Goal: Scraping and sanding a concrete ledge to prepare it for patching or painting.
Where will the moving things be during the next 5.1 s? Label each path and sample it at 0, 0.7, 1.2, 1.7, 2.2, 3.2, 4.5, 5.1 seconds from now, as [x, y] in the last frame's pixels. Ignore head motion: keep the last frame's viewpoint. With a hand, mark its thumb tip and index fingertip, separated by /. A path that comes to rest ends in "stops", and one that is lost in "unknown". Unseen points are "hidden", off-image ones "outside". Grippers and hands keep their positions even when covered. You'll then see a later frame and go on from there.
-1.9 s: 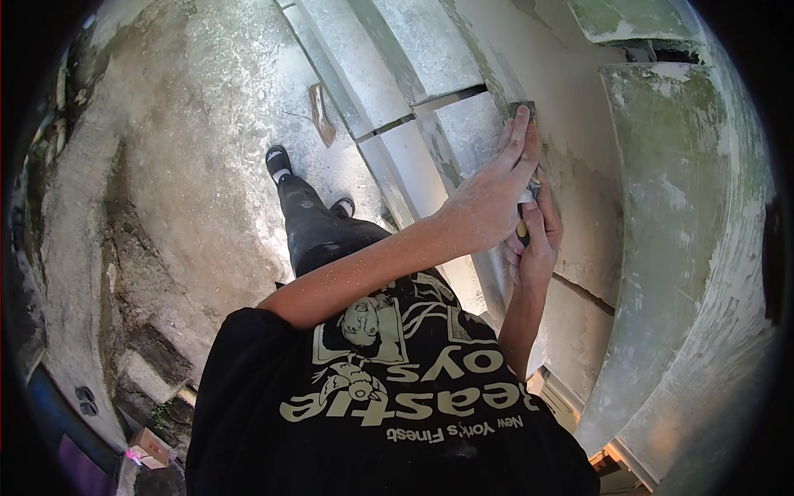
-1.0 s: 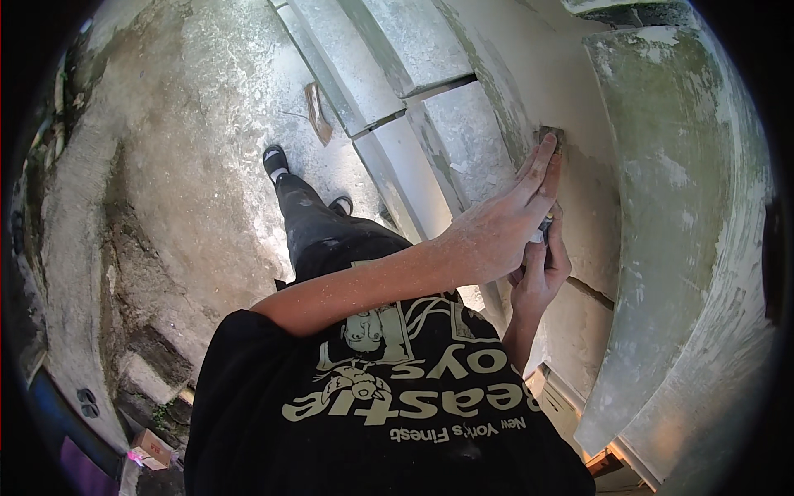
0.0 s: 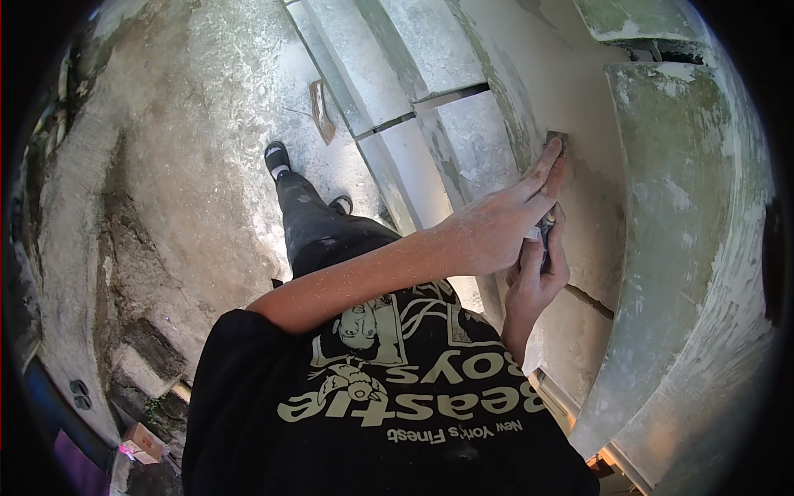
metal scraper with black and yellow handle: [546, 222] [542, 214] [542, 204] [541, 193] [530, 216] [531, 209] [525, 195] [528, 189]
left hand: [521, 227]/[557, 157] [520, 223]/[555, 151] [516, 215]/[553, 142] [514, 193]/[549, 122] [495, 221]/[542, 162] [500, 221]/[537, 156] [501, 201]/[530, 141] [502, 192]/[537, 132]
right hand: [529, 232]/[543, 202] [524, 225]/[540, 191] [525, 213]/[542, 184] [527, 205]/[544, 176] [524, 235]/[530, 206] [529, 226]/[526, 200] [517, 211]/[526, 181] [519, 205]/[525, 177]

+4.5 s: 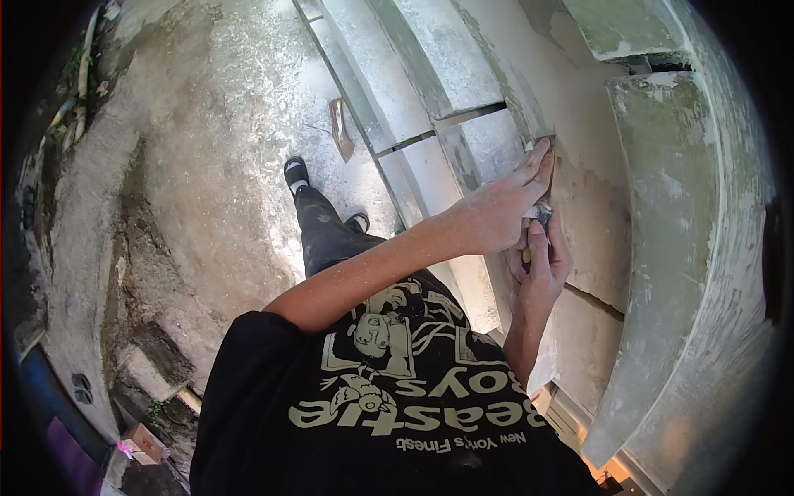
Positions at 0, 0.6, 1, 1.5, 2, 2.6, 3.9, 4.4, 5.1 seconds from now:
metal scraper with black and yellow handle: [540, 211] [542, 204] [542, 190] [541, 182] [536, 172] [538, 190] [539, 184] [541, 175] [533, 170]
left hand: [517, 216]/[544, 160] [519, 208]/[549, 151] [516, 200]/[544, 139] [517, 189]/[543, 123] [516, 180]/[538, 121] [513, 191]/[538, 131] [519, 193]/[542, 133] [520, 181]/[542, 123] [515, 163]/[529, 100]
right hand: [533, 225]/[540, 198] [534, 219]/[539, 194] [536, 214]/[538, 188] [537, 198]/[537, 173] [533, 191]/[536, 165] [535, 202]/[535, 178] [524, 200]/[537, 171] [529, 190]/[537, 160] [521, 184]/[530, 155]

